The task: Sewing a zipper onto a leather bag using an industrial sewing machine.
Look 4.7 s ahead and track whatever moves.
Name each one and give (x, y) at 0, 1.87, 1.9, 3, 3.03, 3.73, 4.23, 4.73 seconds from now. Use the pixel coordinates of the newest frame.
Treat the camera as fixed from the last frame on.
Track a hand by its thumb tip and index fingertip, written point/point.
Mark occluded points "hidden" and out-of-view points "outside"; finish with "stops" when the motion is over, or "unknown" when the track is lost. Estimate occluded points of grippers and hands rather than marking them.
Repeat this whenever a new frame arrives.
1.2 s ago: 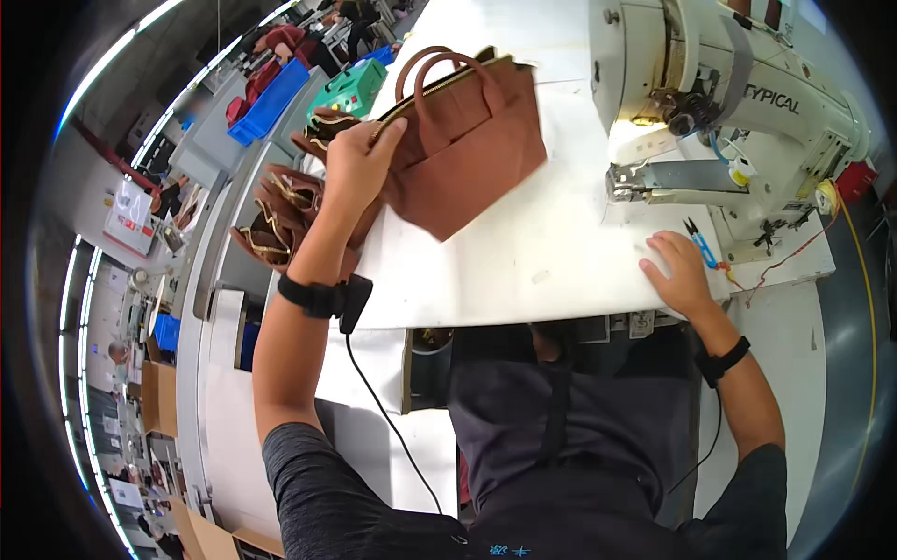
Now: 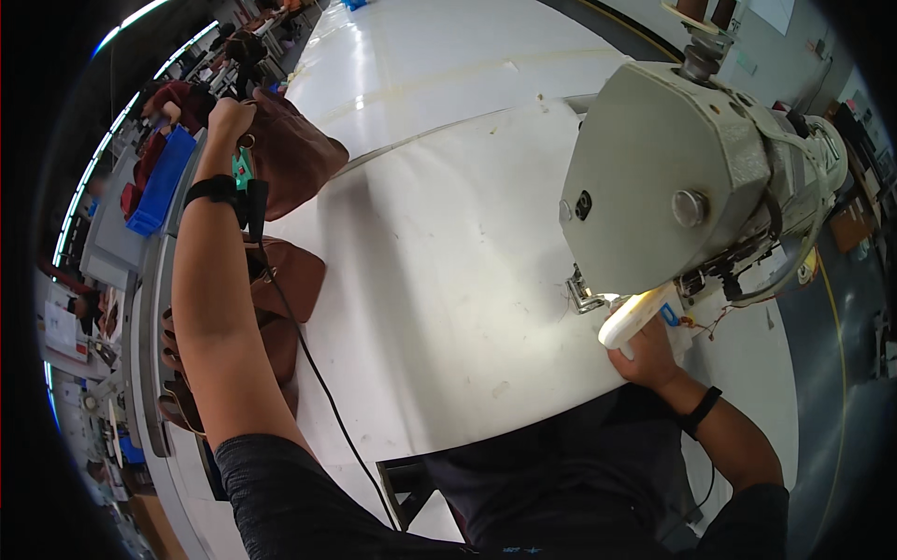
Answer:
brown leather handbag: (292, 157) (311, 122) stops
brown leather handbag: (287, 277) (283, 257) (287, 256) (383, 292) (382, 293) (406, 297) (430, 286) (479, 233)
left hand: (251, 105)/(236, 112) (253, 210)/(242, 209) (252, 206)/(244, 202) (379, 378)/(378, 355) (382, 371)/(385, 351) (419, 311)/(429, 293) (399, 272)/(421, 246) (492, 193)/(511, 169)
right hand: (612, 345)/(617, 324) (610, 337)/(610, 318) (609, 336)/(610, 317) (610, 332)/(611, 316) (610, 331)/(611, 316) (609, 329)/(610, 317) (644, 293)/(628, 287) (583, 232)/(580, 231)

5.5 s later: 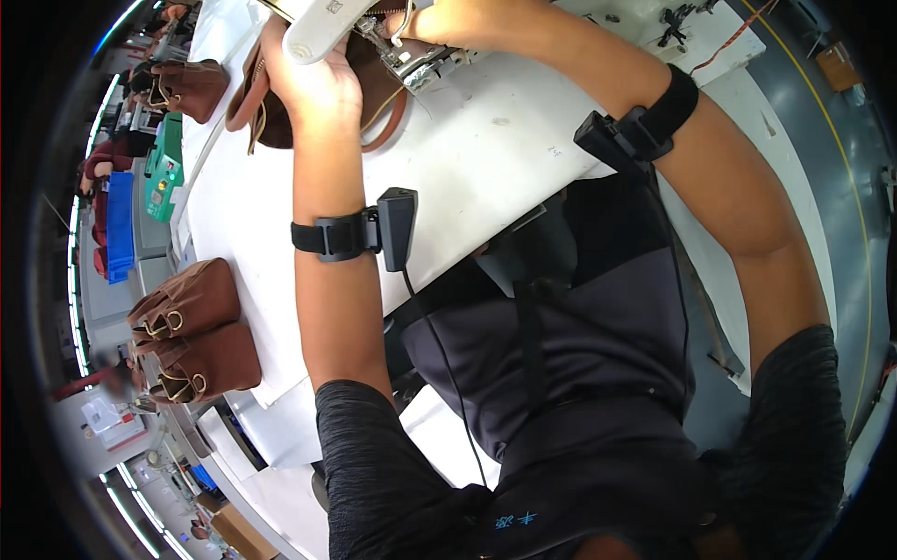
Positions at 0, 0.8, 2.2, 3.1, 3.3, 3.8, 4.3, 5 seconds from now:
brown leather handbag: (315, 87) (287, 108) (295, 100) (288, 111) (286, 109) (285, 110) (287, 111) (290, 118)
left hand: (252, 30)/outside (293, 83)/(315, 49) (358, 59)/(377, 38) (330, 25)/(342, 21) (336, 23)/(348, 16) (333, 31)/(356, 16) (313, 59)/(351, 48) (313, 53)/(341, 36)
right hand: (397, 20)/(419, 12) (404, 47)/(414, 33) (427, 33)/(428, 26) (439, 20)/(425, 4) (416, 20)/(410, 14) (401, 25)/(410, 24) outside/(430, 0) (437, 1)/outside

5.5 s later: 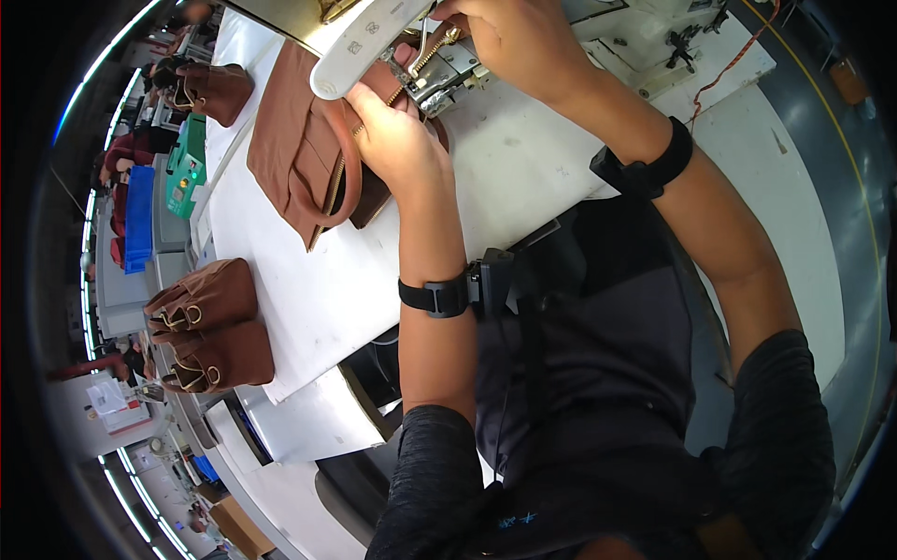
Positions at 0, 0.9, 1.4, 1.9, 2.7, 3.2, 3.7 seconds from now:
brown leather handbag: (320, 143) (325, 142) (329, 128) (321, 130) (335, 139) (339, 134) (324, 130)
left hand: (343, 82)/(366, 64) (362, 84)/(386, 46) (364, 75)/(400, 37) (388, 79)/(380, 56) (400, 96)/(395, 77) (441, 152)/(433, 152) (401, 115)/(397, 133)
right hand: (458, 28)/(448, 16) (452, 45)/(465, 44) (453, 49)/(447, 41) (416, 34)/(437, 31) (432, 40)/(442, 20) stops

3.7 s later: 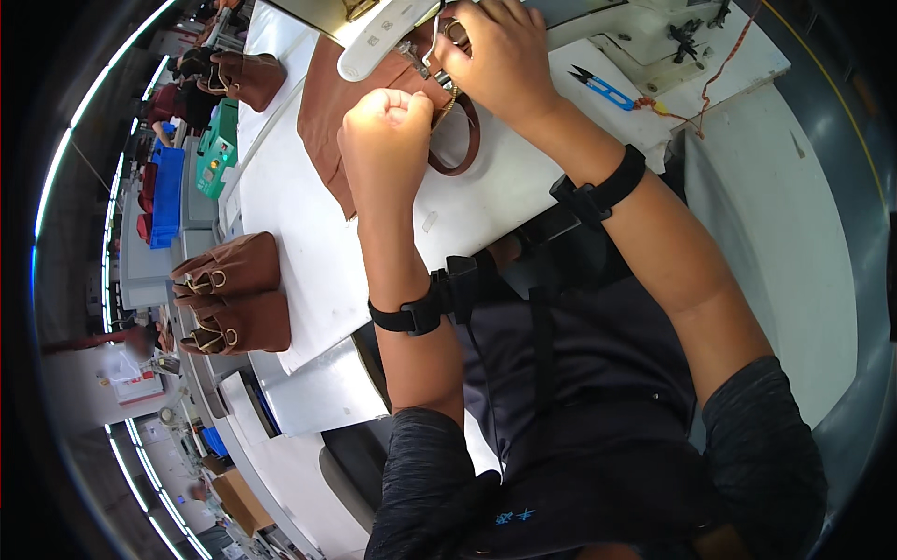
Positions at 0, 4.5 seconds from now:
brown leather handbag: (350, 112) (368, 116)
left hand: (420, 101)/(416, 118) (427, 101)/(424, 89)

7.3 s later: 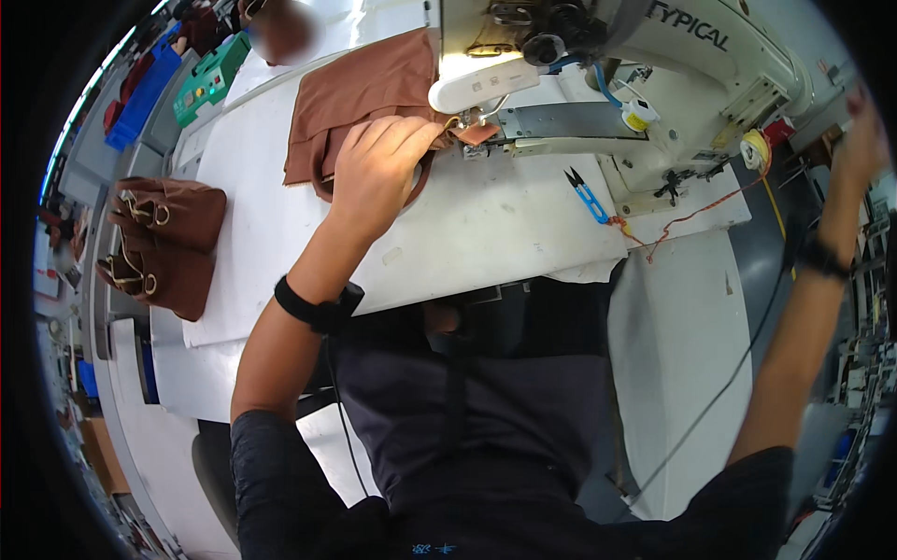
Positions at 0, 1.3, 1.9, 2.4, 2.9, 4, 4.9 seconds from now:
brown leather handbag: (357, 109) (362, 118) (366, 119) (318, 142) (283, 270) (318, 292) (327, 285)
left hand: (414, 150)/(433, 130) (417, 149)/(441, 131) (411, 146)/(436, 118) (297, 136)/(316, 127) (275, 141)/(299, 139) (315, 277)/(330, 251) (320, 274)/(335, 251)

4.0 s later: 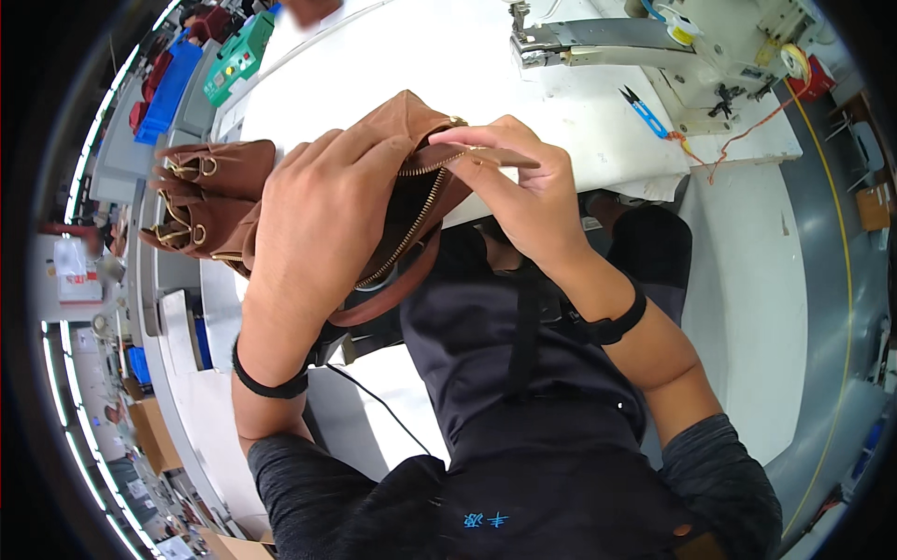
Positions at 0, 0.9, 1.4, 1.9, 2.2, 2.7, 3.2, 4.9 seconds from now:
brown leather handbag: (385, 189) (395, 178) (392, 179) (352, 156) (349, 155) (350, 155) (350, 149) hidden
left hand: (382, 173)/(397, 146) (387, 168)/(403, 145) (389, 173)/(404, 149) (371, 70)/(378, 72) (359, 60)/(356, 77) (360, 52)/(360, 48) (349, 65)/(366, 43) unknown
right hand: (456, 159)/(443, 135) (481, 139)/(460, 149) (480, 129)/(467, 159) (473, 59)/(456, 93) (437, 98)/(445, 78) (420, 112)/(416, 94) (433, 124)/(431, 95) (467, 148)/(474, 146)

